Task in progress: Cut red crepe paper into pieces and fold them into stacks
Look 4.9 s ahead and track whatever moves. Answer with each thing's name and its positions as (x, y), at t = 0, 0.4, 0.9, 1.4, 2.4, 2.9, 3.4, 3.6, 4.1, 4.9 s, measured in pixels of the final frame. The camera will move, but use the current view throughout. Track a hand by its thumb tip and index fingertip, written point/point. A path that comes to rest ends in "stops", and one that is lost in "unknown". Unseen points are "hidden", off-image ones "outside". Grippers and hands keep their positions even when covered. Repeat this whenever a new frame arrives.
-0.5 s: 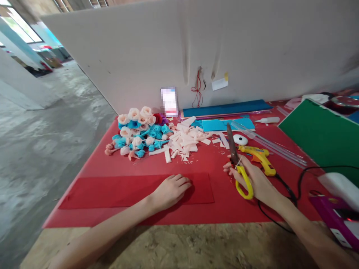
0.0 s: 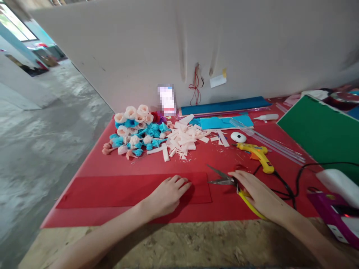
scissors with yellow and red handles: (236, 183) (237, 189) (230, 181) (224, 181) (221, 188) (221, 187) (224, 190) (225, 190) (241, 188) (246, 182)
long red crepe paper strip: (136, 191) (138, 189) (140, 187) (139, 186) (140, 184) (142, 183) (144, 181) (144, 181) (145, 180) (140, 185)
left hand: (175, 195)/(191, 185) (180, 186)/(192, 181) (183, 189)/(191, 183) (178, 200)/(188, 195) (188, 217)/(199, 197) (187, 218)/(199, 203) (187, 218)/(199, 203) (188, 217)/(199, 203) (187, 211)/(198, 196) (148, 197)/(167, 180)
right hand: (245, 188)/(230, 174) (249, 191)/(232, 180) (237, 184)/(228, 172) (233, 182)/(223, 172) (229, 197)/(220, 180) (228, 195)/(220, 180) (232, 194)/(225, 185) (232, 195)/(224, 184) (251, 195)/(241, 182) (243, 187)/(244, 179)

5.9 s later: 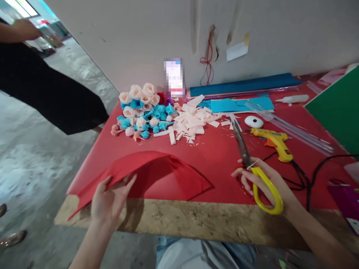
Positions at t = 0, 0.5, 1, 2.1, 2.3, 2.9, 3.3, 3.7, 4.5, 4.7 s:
scissors with yellow and red handles: (247, 163) (230, 170) (214, 164) (256, 175) (261, 179) (240, 185) (244, 183) (237, 190) (233, 183) (231, 183)
long red crepe paper strip: (143, 170) (162, 169) (165, 193) (153, 169) (143, 168) (141, 167) (141, 168) (143, 167) stops
left hand: (115, 177)/(115, 173) (134, 178)/(141, 176) (136, 169)/(149, 174) (199, 172)/(202, 159) (185, 172)/(188, 164) (191, 170)/(192, 168) (207, 170)/(204, 171) (207, 167)/(206, 167) (197, 170)/(207, 169) (197, 169)/(208, 167)
right hand: (241, 171)/(241, 165) (233, 178)/(230, 166) (222, 169)/(212, 164) (260, 179)/(248, 163) (269, 187)/(255, 166) (249, 187)/(239, 172) (254, 186)/(240, 172) (248, 190)/(233, 177) (239, 183)/(227, 173) (239, 180)/(227, 175)

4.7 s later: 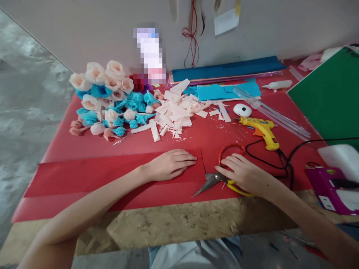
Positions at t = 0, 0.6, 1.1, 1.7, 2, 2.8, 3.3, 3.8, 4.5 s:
scissors with yellow and red handles: (222, 177) (224, 181) (214, 179) (215, 182) (203, 181) (216, 177) (221, 175) (215, 174) (204, 175)
long red crepe paper strip: (118, 172) (119, 173) (120, 172) (120, 172) (120, 171) (130, 174) (138, 172) stops
left hand: (186, 168)/(197, 164) (185, 169)/(196, 164) (186, 168)/(196, 163) (186, 167)/(197, 163) (185, 168)/(197, 163) (171, 166)/(187, 168) (170, 167)/(184, 165) stops
right hand: (229, 173)/(217, 169) (233, 179)/(223, 169) (223, 174)/(212, 167) (222, 182)/(214, 169) (211, 176)/(203, 170) (223, 173)/(215, 169) (232, 171)/(222, 164) (222, 167)/(213, 165) (212, 170)/(205, 165)

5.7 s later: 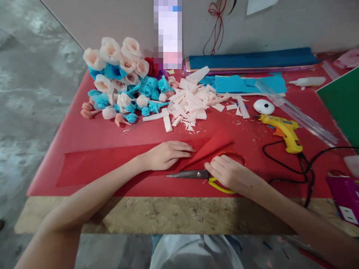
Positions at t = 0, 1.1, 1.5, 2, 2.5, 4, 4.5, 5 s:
scissors with yellow and red handles: (205, 175) (240, 174) (235, 174) (249, 175) (251, 178) (253, 174) (228, 171) (223, 171)
long red crepe paper strip: (147, 160) (171, 158) stops
right hand: (211, 171)/(206, 165) (254, 169)/(238, 161) (250, 171)/(234, 160) (258, 177)/(249, 160) (262, 178)/(249, 162) (269, 174)/(251, 159) (240, 170)/(227, 160) (234, 166)/(224, 162)

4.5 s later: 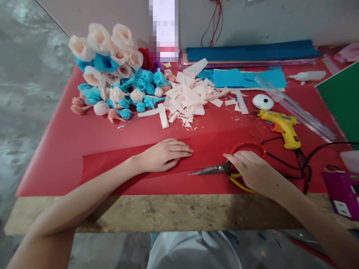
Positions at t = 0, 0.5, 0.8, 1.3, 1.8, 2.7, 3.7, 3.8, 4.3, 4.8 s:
scissors with yellow and red handles: (226, 168) (221, 168) (223, 171) (217, 170) (214, 171) (203, 171) (212, 173) (212, 173) (210, 173) (207, 173)
left hand: (179, 158)/(193, 156) (180, 157)/(194, 156) (180, 158)/(194, 156) (180, 157)/(193, 156) (180, 157)/(193, 156) (180, 157)/(193, 156) (174, 158)/(191, 163) (176, 156)/(192, 158) (228, 137)/(227, 137) (240, 136)/(247, 138)
right hand: (238, 167)/(225, 156) (232, 162)/(223, 159) (235, 165)/(226, 163) (231, 168)/(219, 158) (223, 166)/(217, 164) (212, 166)/(206, 163) (220, 167)/(206, 163) (220, 167)/(206, 163) (218, 168)/(205, 163) (214, 168)/(204, 162)

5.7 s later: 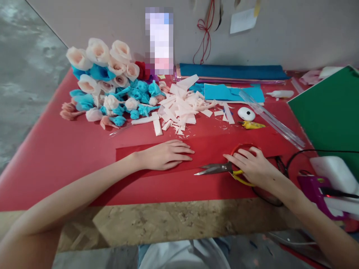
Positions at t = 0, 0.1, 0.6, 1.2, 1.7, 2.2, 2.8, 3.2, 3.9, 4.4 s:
scissors with yellow and red handles: (228, 167) (226, 169) (219, 167) (220, 171) (210, 170) (209, 172) (201, 174) (198, 174) (192, 176) (196, 176)
long red crepe paper strip: (199, 152) (198, 153) (198, 152) (199, 152) (199, 152) (198, 152) (200, 151) (199, 151) (200, 151) (212, 152)
left hand: (179, 161)/(192, 161) (178, 160)/(192, 161) (178, 159)/(192, 160) (178, 159)/(193, 161) (177, 159)/(193, 159) (176, 158)/(192, 160) (176, 158)/(192, 159) (176, 156)/(192, 159) (177, 155)/(192, 158) (163, 150)/(170, 147)
right hand: (240, 163)/(226, 156) (239, 165)/(224, 156) (229, 161)/(217, 157) (231, 168)/(218, 161) (220, 165)/(211, 162) (219, 169)/(209, 161) (210, 169)/(204, 166) (208, 171)/(200, 164) (200, 171)/(191, 164) (205, 172)/(194, 164)

